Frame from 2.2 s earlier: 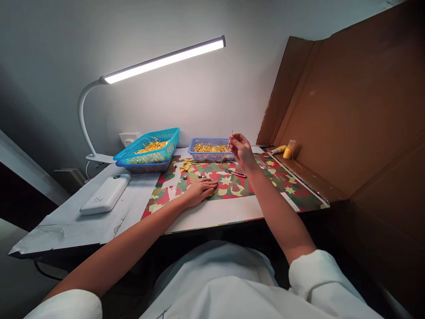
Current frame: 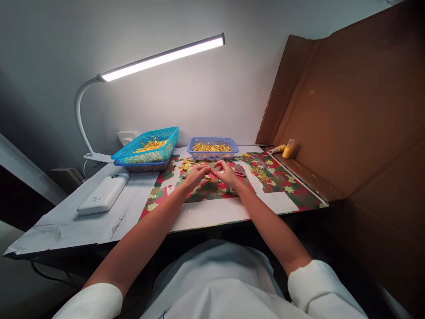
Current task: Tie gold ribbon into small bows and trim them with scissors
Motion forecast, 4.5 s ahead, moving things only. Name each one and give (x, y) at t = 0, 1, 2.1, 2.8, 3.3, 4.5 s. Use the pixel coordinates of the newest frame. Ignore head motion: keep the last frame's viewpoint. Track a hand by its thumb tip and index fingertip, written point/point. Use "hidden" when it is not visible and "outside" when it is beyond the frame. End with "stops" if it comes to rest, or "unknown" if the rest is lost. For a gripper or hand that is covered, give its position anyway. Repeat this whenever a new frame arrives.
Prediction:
left hand: (211, 168)/(214, 174) (205, 169)/(206, 176) (206, 169)/(204, 175) (207, 166)/(206, 176) (206, 168)/(206, 177) (205, 172)/(201, 178)

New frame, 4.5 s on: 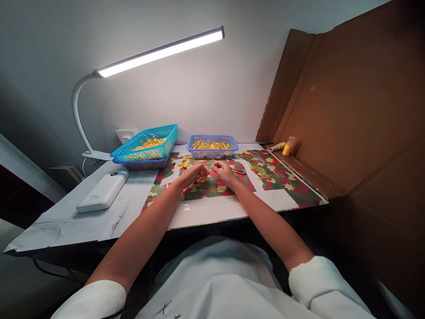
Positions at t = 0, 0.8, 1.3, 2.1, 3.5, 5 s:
left hand: (205, 170)/(200, 176) (205, 168)/(199, 175) (205, 168)/(207, 178) (200, 176)/(197, 181) (201, 180)/(199, 181) (201, 181)/(197, 181)
right hand: (212, 166)/(213, 168) (209, 173)/(212, 171) (211, 167)/(212, 170) (208, 169)/(211, 172) (212, 163)/(214, 165) (203, 170)/(204, 173)

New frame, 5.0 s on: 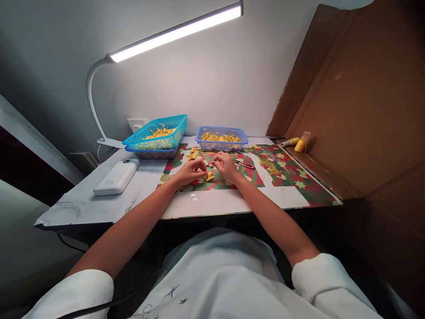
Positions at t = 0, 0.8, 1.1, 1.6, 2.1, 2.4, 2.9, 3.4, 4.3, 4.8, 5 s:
small red thread snips: (244, 165) (244, 165) (244, 165) (244, 165) (244, 165) (244, 165) (244, 165) (241, 162) (221, 177) stops
left hand: (209, 173)/(205, 172) (209, 173)/(206, 173) (210, 174)/(206, 173) (210, 173)/(205, 172) (210, 174)/(204, 173) (209, 175)/(205, 173) (210, 176)/(207, 175) (211, 177)/(211, 177) (212, 181)/(213, 176) stops
right hand: (212, 162)/(212, 165) (219, 156)/(220, 159) (222, 156)/(221, 159) (209, 172)/(208, 173) (211, 169)/(210, 172) (212, 167)/(210, 171) (214, 167)/(213, 169) (239, 162)/(241, 164) (221, 175)/(225, 179) stops

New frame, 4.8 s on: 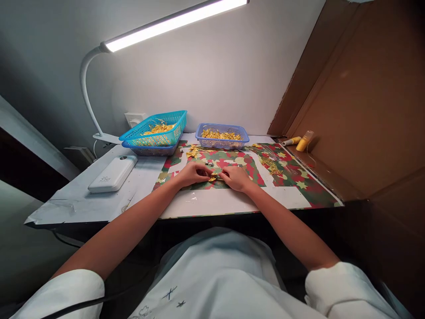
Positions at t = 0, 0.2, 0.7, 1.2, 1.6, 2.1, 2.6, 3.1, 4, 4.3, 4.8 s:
gold ribbon bow: (212, 178) (213, 178) (212, 177) (207, 176) (210, 170) (209, 164) (211, 162) (212, 164) stops
small red thread snips: (220, 177) (220, 177) (230, 163) (242, 169) stops
left hand: (212, 179)/(213, 175) (212, 180)/(213, 175) (212, 179)/(215, 167) (207, 179)/(208, 168) (210, 174)/(206, 179) (210, 165)/(204, 161) (208, 164)/(206, 168) (210, 165)/(209, 168) (209, 165)/(209, 168) (210, 168)/(211, 168) (209, 166)/(208, 171)
right hand: (220, 173)/(223, 178) (219, 173)/(222, 178) (225, 165)/(230, 168) (213, 173)/(209, 172) (215, 162)/(212, 160) (212, 164)/(213, 162) (214, 163)/(216, 164) (215, 165)/(215, 168) (216, 170)/(217, 169) (215, 168)/(216, 172) (217, 168)/(222, 171)

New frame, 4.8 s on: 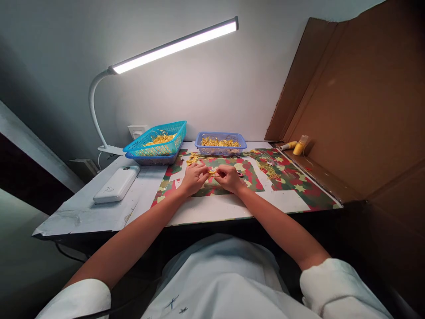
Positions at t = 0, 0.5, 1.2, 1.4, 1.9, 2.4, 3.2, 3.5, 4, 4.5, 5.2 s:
left hand: (209, 173)/(208, 178) (211, 174)/(210, 175) (209, 175)/(207, 176) (212, 179)/(209, 180) (212, 177)/(207, 183) (210, 177)/(206, 182) (212, 176)/(212, 178) (210, 172)/(209, 170) (210, 172)/(207, 162) (209, 169)/(212, 166) (210, 171)/(209, 168)
right hand: (217, 175)/(222, 178) (216, 174)/(221, 179) (216, 177)/(222, 181) (214, 179)/(219, 182) (214, 178)/(219, 182) (216, 175)/(218, 181) (214, 174)/(218, 179) (212, 172)/(212, 173) (219, 166)/(219, 164) (212, 172)/(214, 176) (210, 175)/(214, 179)

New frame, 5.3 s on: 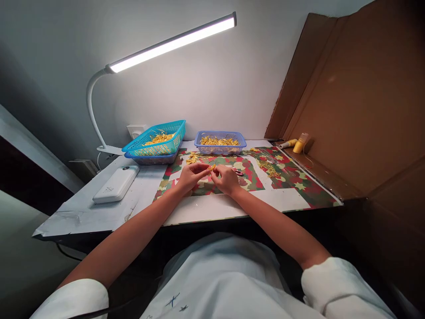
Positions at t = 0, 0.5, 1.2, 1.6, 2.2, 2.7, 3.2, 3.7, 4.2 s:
gold ribbon bow: (213, 169) (211, 167) (212, 173) (209, 170) (226, 135) hidden hidden hidden hidden
left hand: (211, 172)/(210, 168) (210, 171)/(208, 166) (211, 174)/(210, 162) (204, 167)/(204, 168) (202, 165)/(201, 163) (198, 169)/(199, 167) (197, 167)/(200, 164) (211, 172)/(214, 172) (205, 166)/(205, 166)
right hand: (211, 173)/(214, 178) (209, 172)/(211, 176) (212, 167)/(214, 173) (215, 166)/(217, 171) (225, 130)/(225, 133) (226, 134)/(226, 129) (217, 167)/(216, 168) (217, 174)/(218, 175) (214, 177)/(216, 178)

